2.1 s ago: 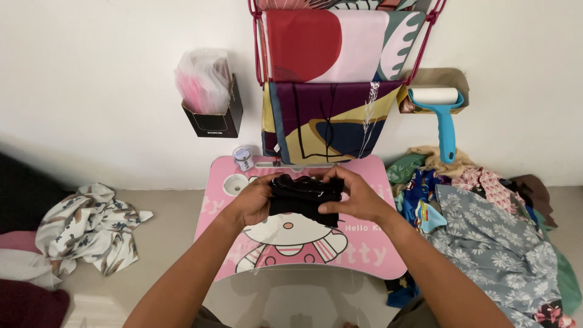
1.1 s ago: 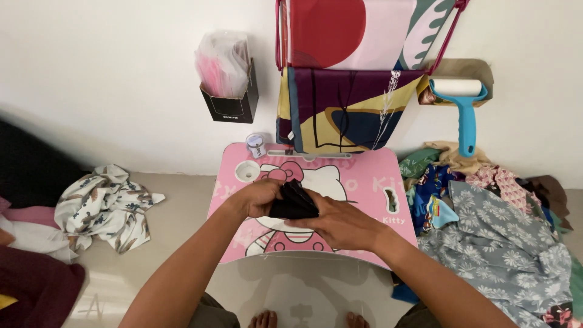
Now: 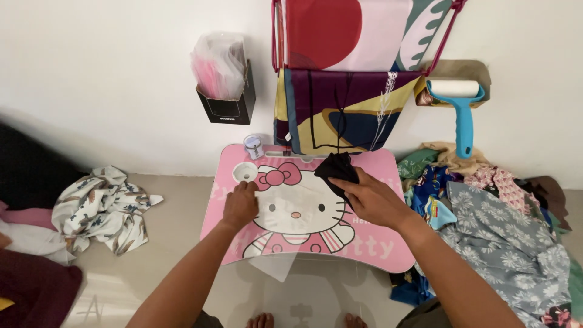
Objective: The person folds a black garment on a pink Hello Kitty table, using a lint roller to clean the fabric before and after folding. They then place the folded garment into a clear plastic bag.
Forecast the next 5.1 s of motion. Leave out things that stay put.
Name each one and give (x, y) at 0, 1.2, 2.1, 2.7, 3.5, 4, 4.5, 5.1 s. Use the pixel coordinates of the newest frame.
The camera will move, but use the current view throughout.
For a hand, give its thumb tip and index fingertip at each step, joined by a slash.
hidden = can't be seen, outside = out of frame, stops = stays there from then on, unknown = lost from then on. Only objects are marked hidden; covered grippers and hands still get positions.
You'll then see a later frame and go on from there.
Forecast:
black garment: (338, 174) (340, 176) (342, 173) (339, 171) (346, 162) (334, 163) (334, 168) (330, 169)
clear plastic bag: (284, 228) (297, 208) (306, 199) (304, 193) (299, 191) stops
left hand: (255, 200)/(256, 192) (291, 208)/(292, 207) (292, 184)/(296, 188) (290, 168)/(297, 177) (297, 178)/(299, 175) (305, 184)/(303, 174) (304, 182)/(297, 168) (305, 183)/(301, 166)
right hand: (349, 194)/(329, 181) (352, 194)/(332, 183) (351, 191)/(335, 180) (346, 190)/(330, 176) (351, 179)/(334, 159) (340, 179)/(324, 158) (340, 180)/(323, 160) (336, 190)/(320, 175)

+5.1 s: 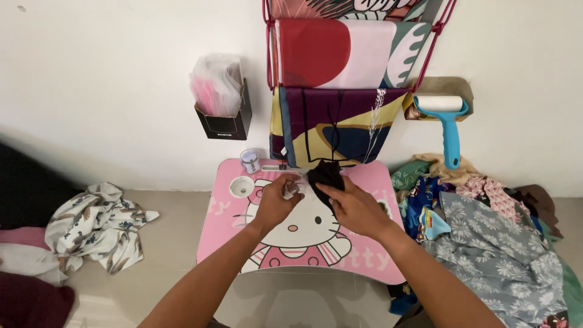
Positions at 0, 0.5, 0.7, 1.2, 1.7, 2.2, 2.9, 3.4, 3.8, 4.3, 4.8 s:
black garment: (326, 182) (317, 193) (315, 197) (314, 206) (317, 213) (320, 199) (309, 209) (306, 203) (316, 195) (311, 182) (306, 181)
clear plastic bag: (295, 205) (293, 206) (292, 206) (291, 207) (299, 211) (302, 200) (283, 188) (286, 186) (306, 188) (305, 175) (303, 166)
left hand: (302, 196)/(298, 180) (305, 206)/(303, 181) (307, 209)/(304, 181) (302, 220)/(308, 175) (307, 227)/(316, 181) (307, 214)/(308, 167) (292, 190)/(305, 188) (300, 188)/(302, 187) (331, 197)/(329, 190) (329, 190)/(332, 181) (323, 185)/(326, 180)
right hand: (332, 203)/(317, 188) (327, 212)/(310, 201) (325, 216)/(309, 206) (324, 221)/(306, 214) (324, 224)/(309, 216) (330, 210)/(321, 183) (319, 229)/(327, 181) (319, 230)/(334, 172) (323, 217)/(359, 162) (324, 220)/(362, 175) (326, 221)/(359, 166)

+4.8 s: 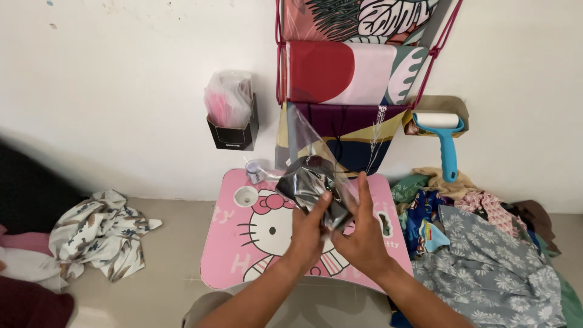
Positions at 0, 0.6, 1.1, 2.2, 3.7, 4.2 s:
black garment: (312, 190) (311, 186) (314, 191) (296, 183) (297, 188) (298, 189)
clear plastic bag: (310, 175) (313, 181) (317, 191) (307, 192) (318, 205) (319, 203)
left hand: (329, 194)/(331, 189) (336, 199)/(336, 185) (322, 183)/(325, 181) (279, 173)/(299, 170) (283, 180)/(300, 173) (288, 181)/(307, 177)
right hand: (331, 228)/(363, 176) (327, 227)/(367, 185) (326, 224)/(368, 172) (345, 214)/(360, 180) (331, 227)/(324, 199) (333, 225)/(310, 208)

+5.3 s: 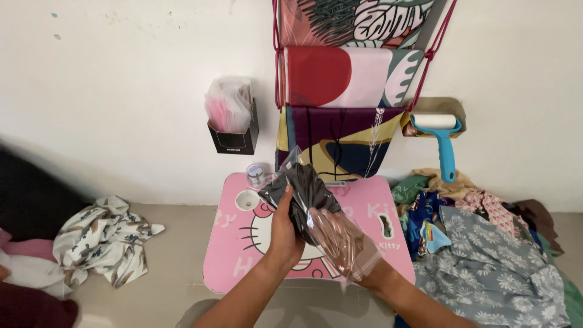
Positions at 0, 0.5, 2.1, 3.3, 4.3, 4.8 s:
left hand: (289, 185)/(309, 183) (294, 185)/(313, 188) (292, 182)/(307, 183) (290, 183)/(306, 178) (294, 184)/(309, 184) (303, 183)/(314, 184)
right hand: (321, 245)/(312, 223) (329, 230)/(322, 206) (326, 224)/(318, 202) (318, 235)/(321, 199) (326, 230)/(317, 207) (327, 229)/(317, 205)

